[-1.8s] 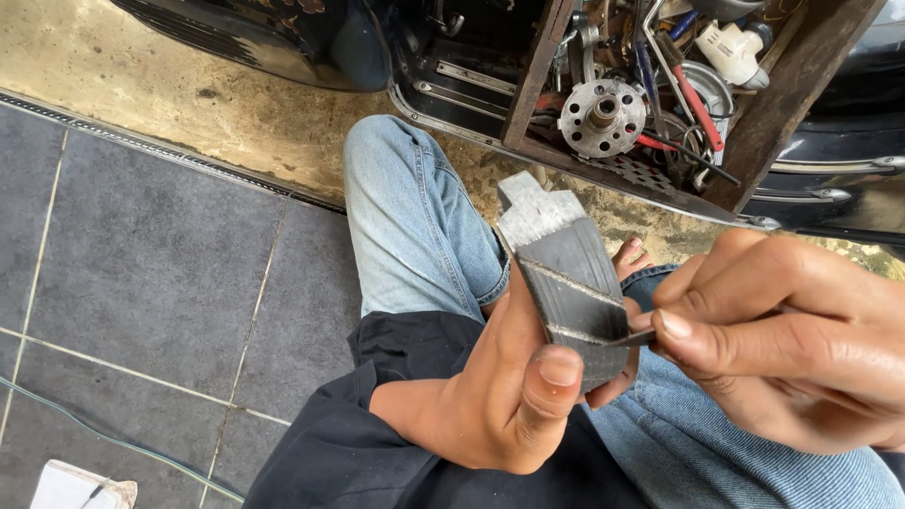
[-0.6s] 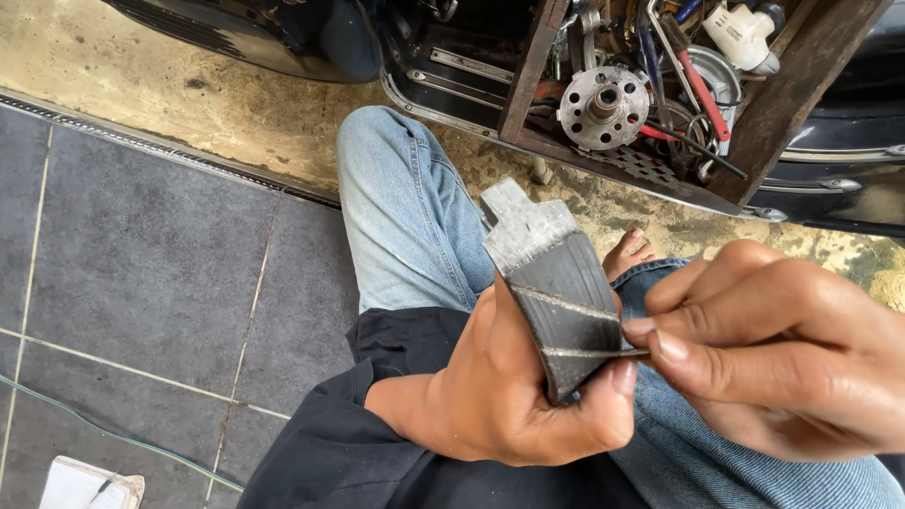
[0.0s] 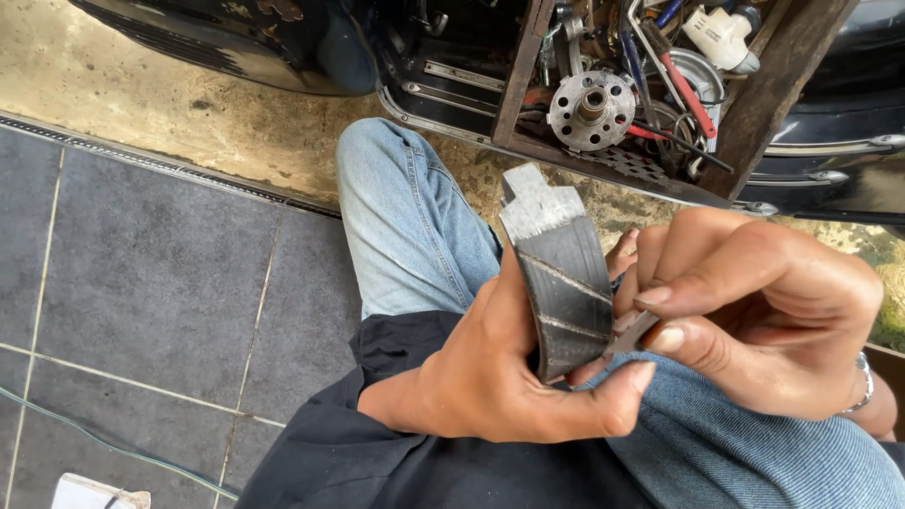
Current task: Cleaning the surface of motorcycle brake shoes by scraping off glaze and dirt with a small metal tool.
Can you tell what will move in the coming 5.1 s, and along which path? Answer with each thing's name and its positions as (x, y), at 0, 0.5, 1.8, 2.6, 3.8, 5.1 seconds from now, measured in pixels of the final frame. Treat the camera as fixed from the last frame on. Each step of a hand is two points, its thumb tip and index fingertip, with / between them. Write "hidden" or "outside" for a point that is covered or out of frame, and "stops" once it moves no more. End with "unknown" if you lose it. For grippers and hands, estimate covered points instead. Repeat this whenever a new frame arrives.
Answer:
grooved grey brake shoe: (560, 274) (532, 279) (534, 282) (539, 271) (524, 276) (519, 288)
small flat metal scraper blade: (633, 331) (629, 323) (631, 317) (639, 308) (615, 315) (604, 327)
left hand: (634, 384)/(623, 242) (624, 390)/(601, 302) (526, 337)/(611, 250) (529, 325)/(617, 264) (528, 333)/(585, 265) (515, 347)/(568, 251)
right hand: (659, 335)/(665, 306) (652, 336)/(657, 312) (646, 334)/(620, 305) (655, 324)/(644, 294) (626, 327)/(650, 329) (626, 340)/(672, 269)

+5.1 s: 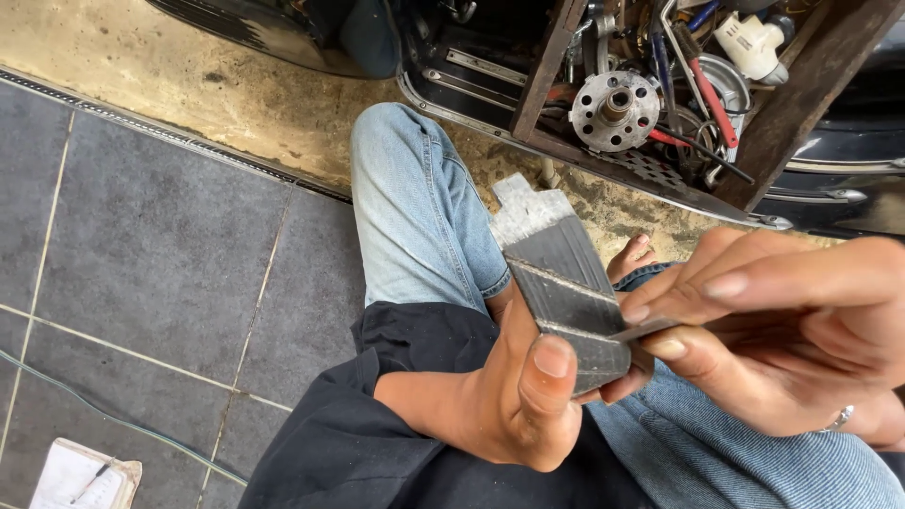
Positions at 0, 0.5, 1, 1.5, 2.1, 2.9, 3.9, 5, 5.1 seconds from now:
grooved grey brake shoe: (563, 283) (560, 272) (578, 275) (579, 273) (585, 274) (587, 271) (566, 273) stops
small flat metal scraper blade: (645, 329) (631, 324) (673, 354) (667, 342) (680, 349) (684, 350) (670, 348) stops
left hand: (559, 342)/(614, 249) (548, 325)/(632, 286) (562, 331)/(661, 340) (560, 321)/(642, 294) (571, 326)/(642, 273) (567, 324)/(637, 260) (562, 330)/(631, 299) (570, 337)/(601, 243) (569, 339)/(580, 221)
right hand: (663, 344)/(728, 276) (644, 342)/(643, 301) (694, 376)/(713, 340) (679, 379)/(694, 348) (680, 385)/(696, 357) (685, 385)/(708, 360) (659, 370)/(698, 355) (672, 366)/(699, 344) (666, 367)/(701, 353)

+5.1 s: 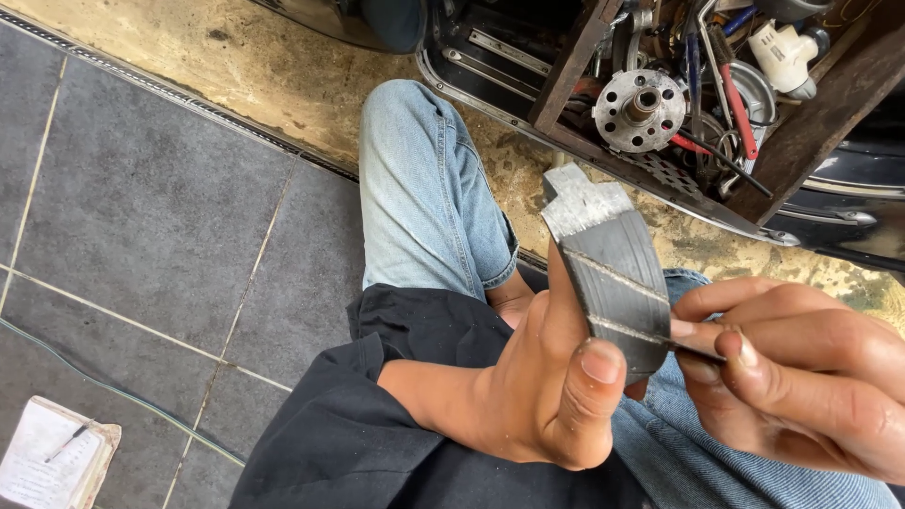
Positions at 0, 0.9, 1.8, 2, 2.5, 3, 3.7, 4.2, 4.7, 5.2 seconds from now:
grooved grey brake shoe: (611, 273) (640, 277) (610, 273) (612, 270) (617, 261) (616, 259) (598, 251) (603, 243) (612, 265) (607, 262)
small flat metal scraper blade: (696, 352) (673, 337) (682, 335) (685, 333) (686, 329) (682, 326) (650, 303) (653, 289) (667, 316) (664, 321)
left hand: (610, 346)/(616, 221) (623, 337)/(660, 244) (590, 321)/(660, 235) (587, 316)/(662, 234) (593, 310)/(665, 239) (594, 307)/(656, 260) (632, 326)/(607, 198) (664, 329)/(658, 233) (583, 347)/(685, 275) (559, 331)/(664, 245)
right hand: (688, 377)/(732, 365) (696, 354)/(702, 319) (694, 365)/(676, 313) (697, 355)/(683, 311) (694, 349)/(692, 313) (689, 357)/(698, 322) (672, 316)/(684, 307) (671, 319)/(677, 283) (694, 336)/(710, 303) (690, 352)/(683, 303)

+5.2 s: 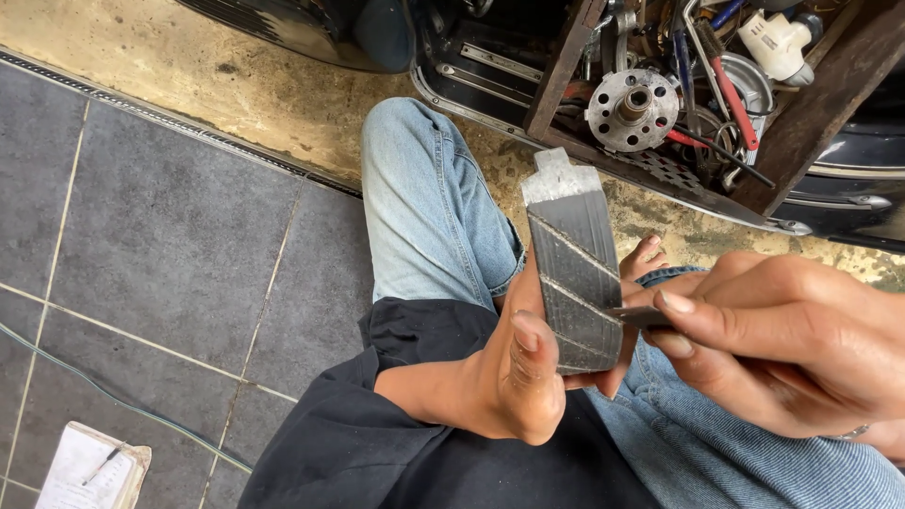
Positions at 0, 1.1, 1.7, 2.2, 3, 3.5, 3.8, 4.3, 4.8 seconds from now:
grooved grey brake shoe: (574, 262) (581, 257) (563, 263) (578, 259) (607, 284) (618, 294) (615, 296) (619, 302) (657, 320)
small flat metal scraper blade: (642, 317) (651, 318) (634, 331) (630, 305) (666, 336) (684, 338) (686, 339) (687, 346) (710, 359)
left hand: (521, 330)/(637, 243) (514, 300)/(635, 228) (640, 352)/(592, 233) (632, 327)/(612, 232) (581, 382)/(655, 249) (553, 360)/(660, 247) (565, 335)/(657, 247) (587, 348)/(663, 257) (599, 355)/(684, 293)
right hand: (671, 346)/(656, 299) (673, 350)/(671, 313) (648, 367)/(659, 336) (667, 338)/(660, 310) (696, 359)/(699, 323) (713, 364)/(719, 321) (716, 362)/(724, 323) (714, 369)/(721, 330) (735, 378)/(732, 341)

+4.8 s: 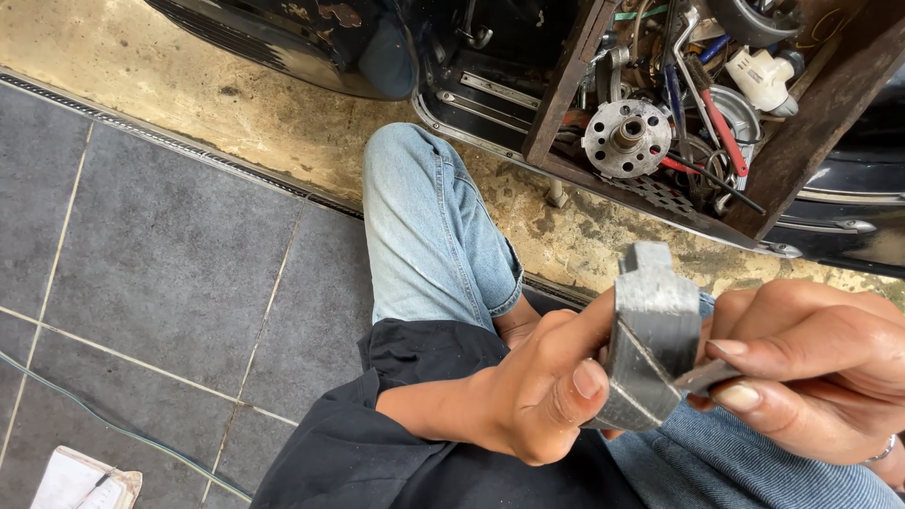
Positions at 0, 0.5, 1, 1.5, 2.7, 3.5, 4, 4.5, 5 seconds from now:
grooved grey brake shoe: (653, 336) (661, 342) (623, 300) (623, 286) (621, 279) (594, 270) (619, 262) (608, 260) (626, 271)
small flat metal scraper blade: (707, 375) (714, 382) (671, 341) (734, 292) (707, 250) (705, 244) (694, 261) (683, 277) (693, 280)
left hand: (598, 370)/(680, 310) (604, 371)/(690, 317) (597, 347)/(640, 266) (608, 335)/(638, 229) (625, 327)/(645, 282) (577, 265)/(602, 263) (606, 265)/(644, 272) (600, 262)/(644, 262) (606, 270)/(657, 275)
right hand: (733, 394)/(727, 357) (736, 400)/(733, 363) (692, 325)/(694, 338) (685, 306)/(640, 320) (633, 294)/(627, 284) (609, 276)/(608, 260) (614, 281)/(616, 273) (627, 290)/(631, 296) (628, 295)/(637, 290)

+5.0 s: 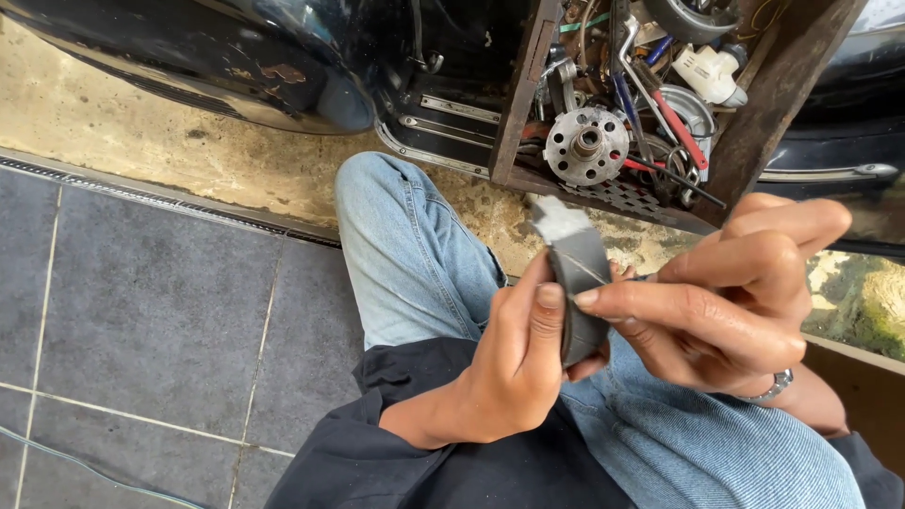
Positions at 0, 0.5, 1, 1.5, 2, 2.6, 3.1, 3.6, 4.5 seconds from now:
grooved grey brake shoe: (580, 277) (567, 265) (595, 275) (596, 287) (560, 282) (534, 317) (553, 333) (562, 353) (571, 303)
small flat metal scraper blade: (645, 279) (646, 277) (649, 280) hidden hidden (684, 330) (741, 289) (759, 289) (629, 342)
left hand: (557, 281)/(613, 276) (551, 272)/(595, 264) (569, 282)/(624, 278) (568, 294)/(618, 291) (535, 297)/(603, 278) (483, 334)/(576, 378) (505, 351)/(606, 306) (514, 370)/(628, 287) (541, 322)/(614, 294)
right hand: (587, 299)/(593, 295) (585, 288)/(592, 285) (605, 289)/(601, 292) (590, 290)/(589, 300) (625, 295)/(594, 317) (709, 294)/(701, 331) (752, 266)/(767, 278) (769, 268)/(784, 277) (627, 309)/(667, 339)

